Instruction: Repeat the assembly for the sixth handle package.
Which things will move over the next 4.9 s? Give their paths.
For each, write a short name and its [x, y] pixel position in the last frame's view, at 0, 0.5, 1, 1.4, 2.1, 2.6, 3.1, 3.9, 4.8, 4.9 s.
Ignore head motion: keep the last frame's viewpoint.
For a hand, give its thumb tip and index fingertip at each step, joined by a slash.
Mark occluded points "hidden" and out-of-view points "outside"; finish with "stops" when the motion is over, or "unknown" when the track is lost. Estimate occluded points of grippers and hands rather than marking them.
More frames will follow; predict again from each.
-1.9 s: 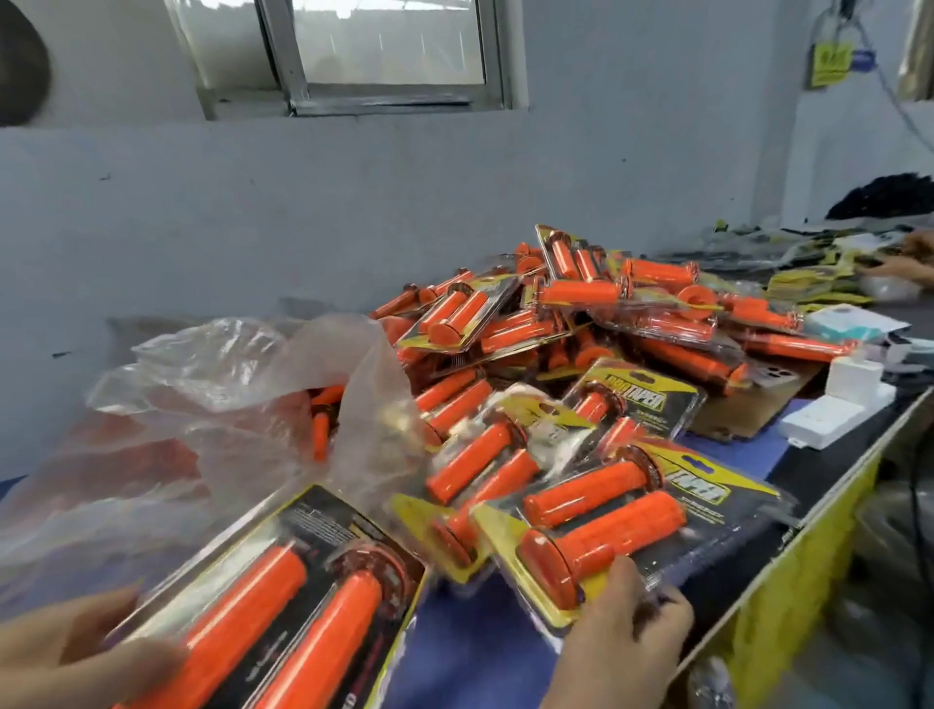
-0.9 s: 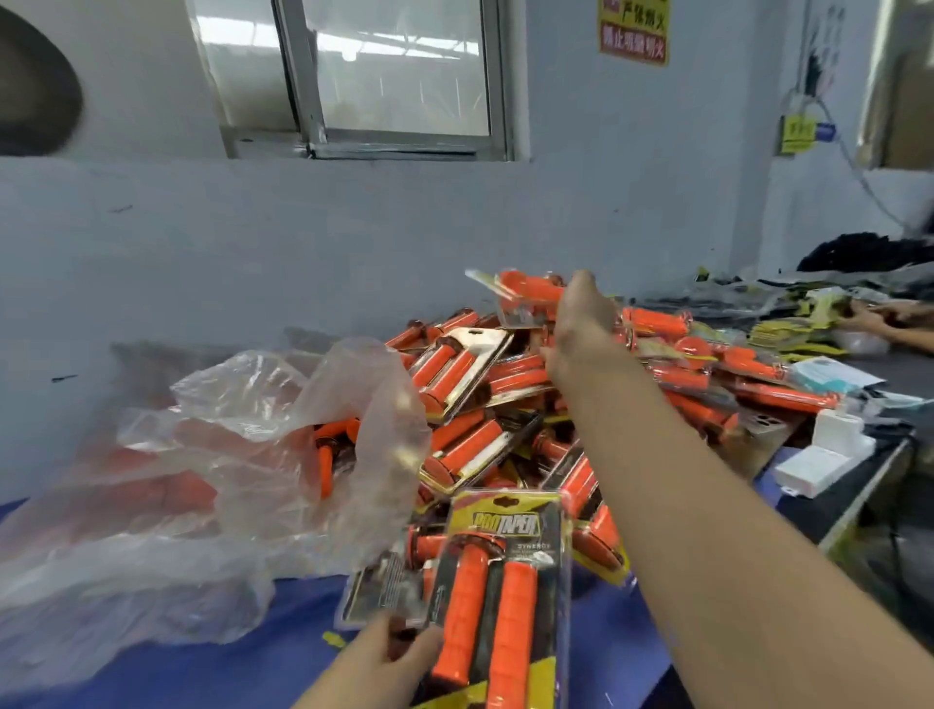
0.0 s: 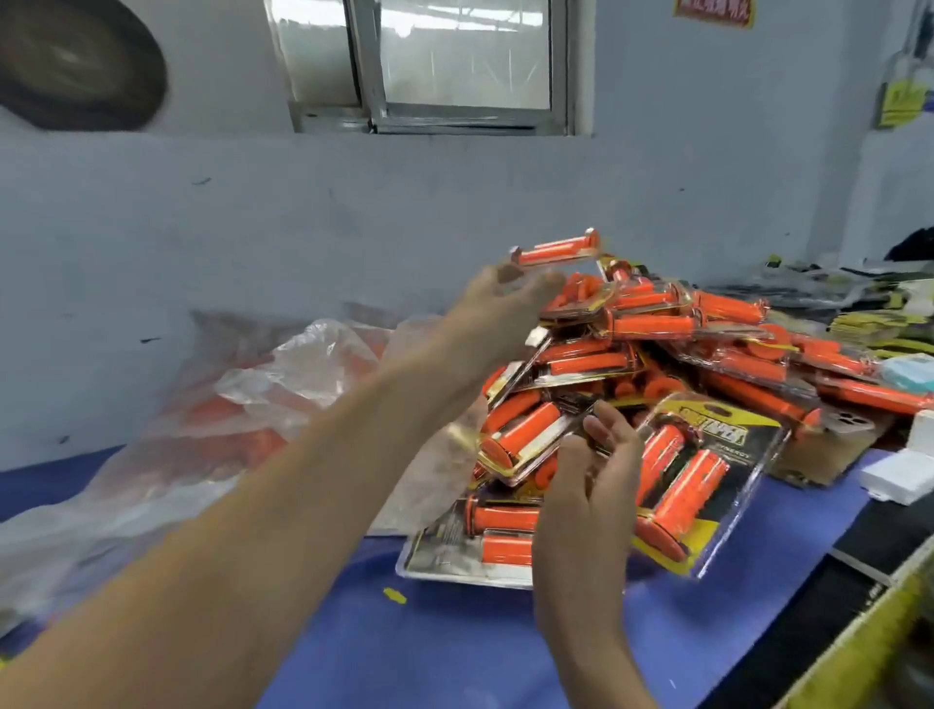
packaged pair of orange grips: [556, 251] [528, 285] stops
clear plastic clamshell: hidden hidden hidden outside outside [282, 684] outside outside stops
left hand: [557, 270]/[539, 283] outside outside unknown
right hand: [581, 433]/[597, 393] outside unknown

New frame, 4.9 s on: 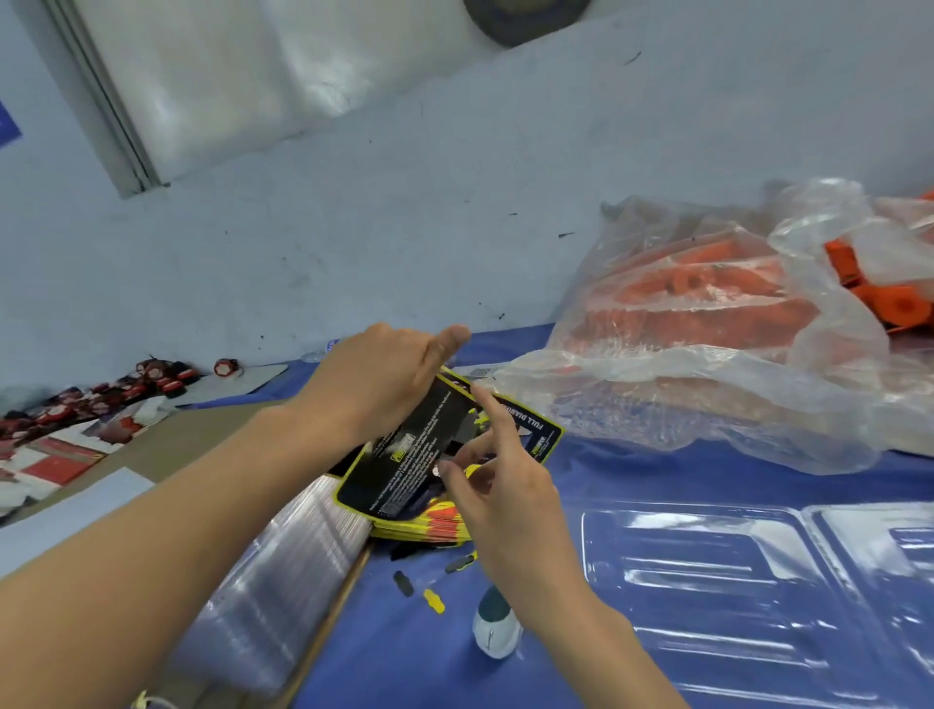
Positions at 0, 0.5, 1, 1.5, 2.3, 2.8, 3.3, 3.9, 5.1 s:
clear plastic clamshell: [810, 599] [810, 599] [810, 599] [810, 599] [810, 599] [810, 599] [882, 621] outside outside
black and yellow insert card: [438, 450] [382, 391] [277, 315] [282, 281] [693, 468] [702, 504] [662, 571] [729, 589] [770, 583]
black and yellow insert card: hidden [404, 472] [380, 487] [442, 539] [453, 554] stops
left hand: [463, 333]/[415, 379] [405, 322]/[420, 322] [265, 181]/[250, 195] [231, 123]/[198, 209] [545, 367]/[555, 424] [581, 462]/[582, 435] [556, 490]/[557, 449] [610, 505]/[615, 471] [651, 552]/[636, 521]
right hand: [437, 466]/[464, 388] [410, 498]/[422, 501] [401, 530]/[415, 537] [475, 529]/[449, 489] outside/[830, 374] [846, 420]/[824, 406] [837, 508]/[828, 513] outside/[901, 444] outside/[883, 530]

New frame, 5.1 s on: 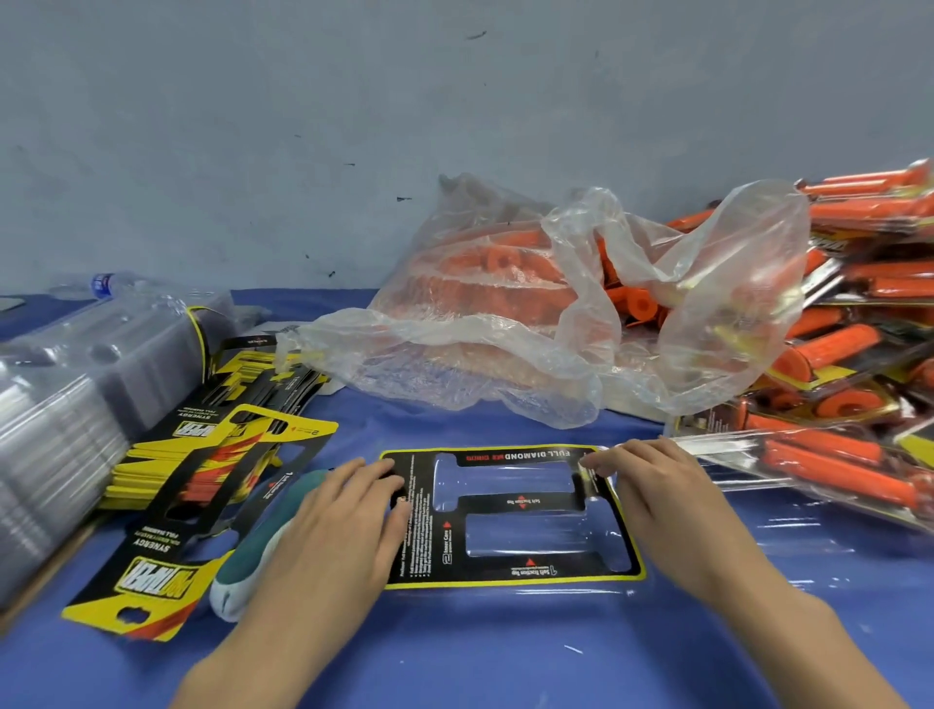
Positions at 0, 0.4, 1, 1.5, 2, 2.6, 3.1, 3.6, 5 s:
black and yellow insert card: [504, 516] [516, 523] [521, 515] [522, 520] [517, 512] [479, 521] [484, 525] [487, 538] [487, 538]
left hand: [408, 497]/[405, 471] [421, 513]/[424, 482] [381, 556]/[401, 570] [347, 590]/[384, 620] [440, 535]/[466, 514] [618, 607]/[623, 573] [633, 606]/[634, 558] [486, 442]/[492, 418] unknown
right hand: [622, 481]/[585, 467] [624, 479]/[585, 476] [620, 475]/[586, 476] [615, 470]/[583, 473] [612, 467]/[580, 469] [617, 462]/[585, 463] [623, 448]/[590, 441] [582, 385]/[550, 376] [598, 348]/[574, 337]

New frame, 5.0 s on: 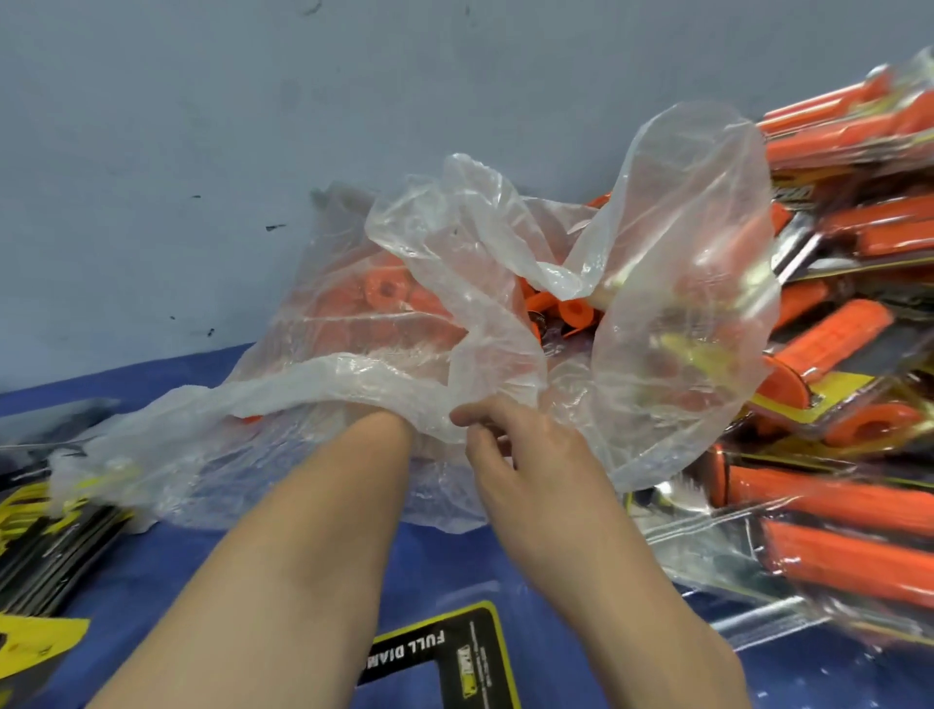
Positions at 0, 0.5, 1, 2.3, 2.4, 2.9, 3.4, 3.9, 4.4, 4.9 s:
clear plastic clamshell: [693, 599] [693, 599] [693, 599] [693, 599] [693, 599] [693, 599] [693, 599] [555, 699] [559, 699] [596, 687]
orange handlebar grip: hidden hidden [321, 422] [136, 592] [163, 581] [276, 470] [313, 617] [354, 674] [363, 675] [373, 674]
right hand: [479, 421]/[447, 406] [497, 418]/[466, 398] [431, 443]/[398, 430] outside outside outside [493, 580]/[465, 545] [464, 605]/[453, 568] [470, 607]/[459, 562] [477, 567]/[462, 527]

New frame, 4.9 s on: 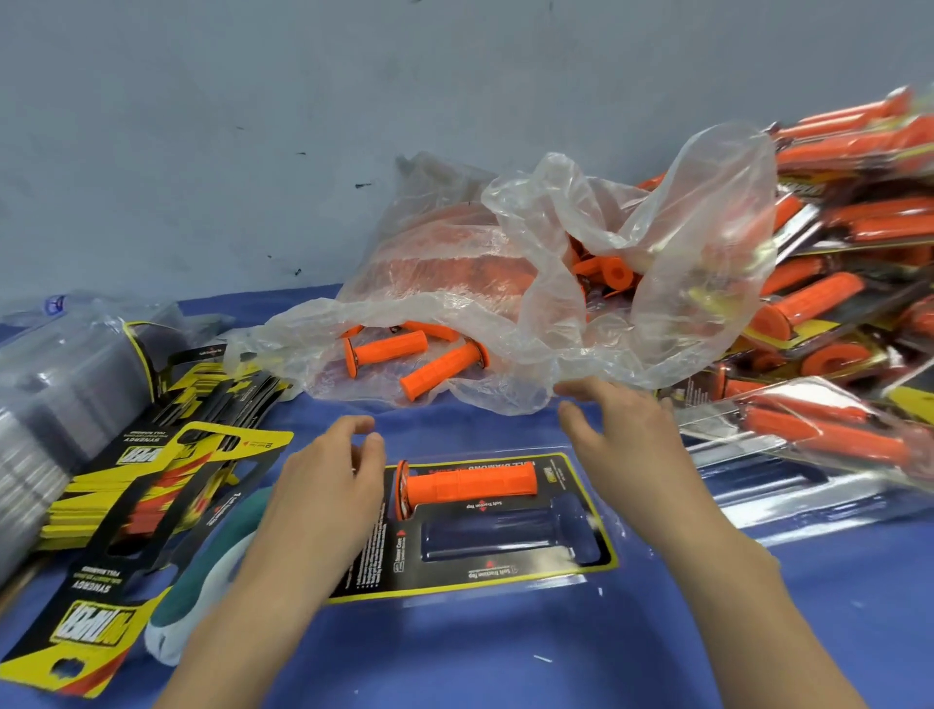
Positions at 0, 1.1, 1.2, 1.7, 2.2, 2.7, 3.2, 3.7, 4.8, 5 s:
orange handlebar grip: hidden [606, 268] [616, 279] [616, 283] [533, 390] [509, 398] [514, 420] [517, 510] [510, 535] [510, 535]
left hand: [372, 428]/[373, 414] [599, 282]/[580, 286] [601, 255]/[592, 277] [610, 276]/[568, 226] [450, 371]/[451, 383] [499, 391]/[486, 334] [486, 459]/[508, 404] [478, 518]/[517, 471] [297, 517]/[312, 527] [286, 532]/[308, 552]
right hand: [565, 399]/[551, 383] [681, 316]/[673, 310] [681, 312]/[672, 304] [577, 283]/[571, 273] [526, 391]/[517, 355] [491, 429]/[494, 363] [566, 465]/[534, 438] [641, 515]/[608, 492] [751, 524]/[784, 533] [707, 514]/[713, 499]

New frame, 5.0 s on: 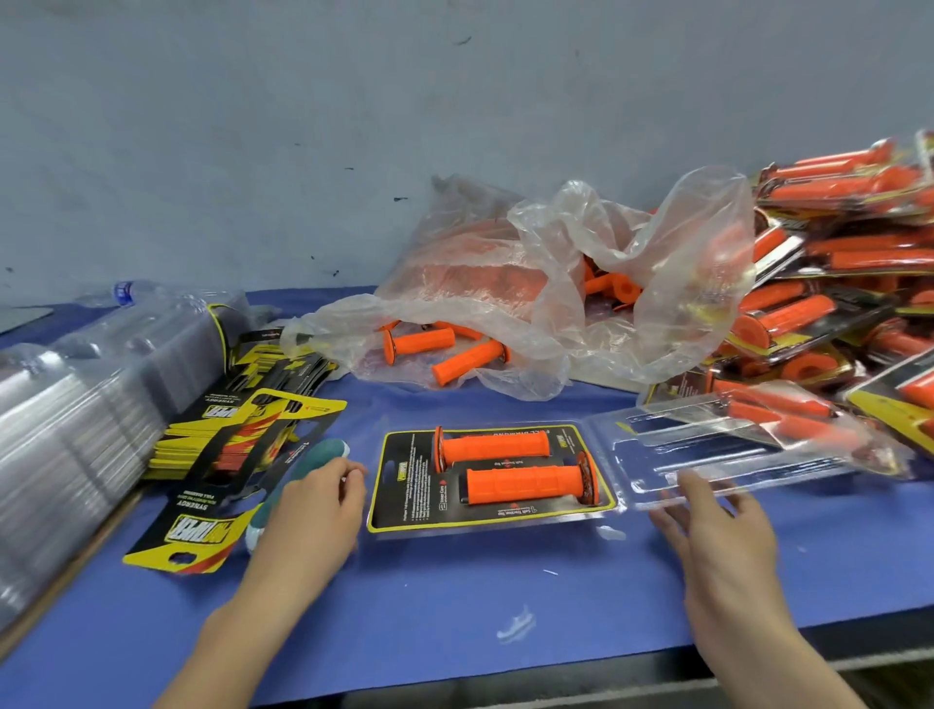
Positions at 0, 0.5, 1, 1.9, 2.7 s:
clear plastic clamshell: [610, 465] [491, 455] [471, 452] [506, 458] [514, 466]
black and yellow insert card: [489, 477] [489, 477] [467, 456] [503, 460] [512, 469]
orange handlebar grip: [528, 484] [528, 484] [509, 466] [546, 463] [550, 456]
left hand: [349, 470]/[364, 488] [344, 479]/[369, 478] [466, 511]/[466, 479] [435, 505]/[430, 509] [448, 528]/[446, 528]
right hand: [682, 471]/[690, 464] [538, 516]/[547, 479] [597, 536]/[540, 490] [599, 491]/[608, 486] [521, 527]/[514, 521]

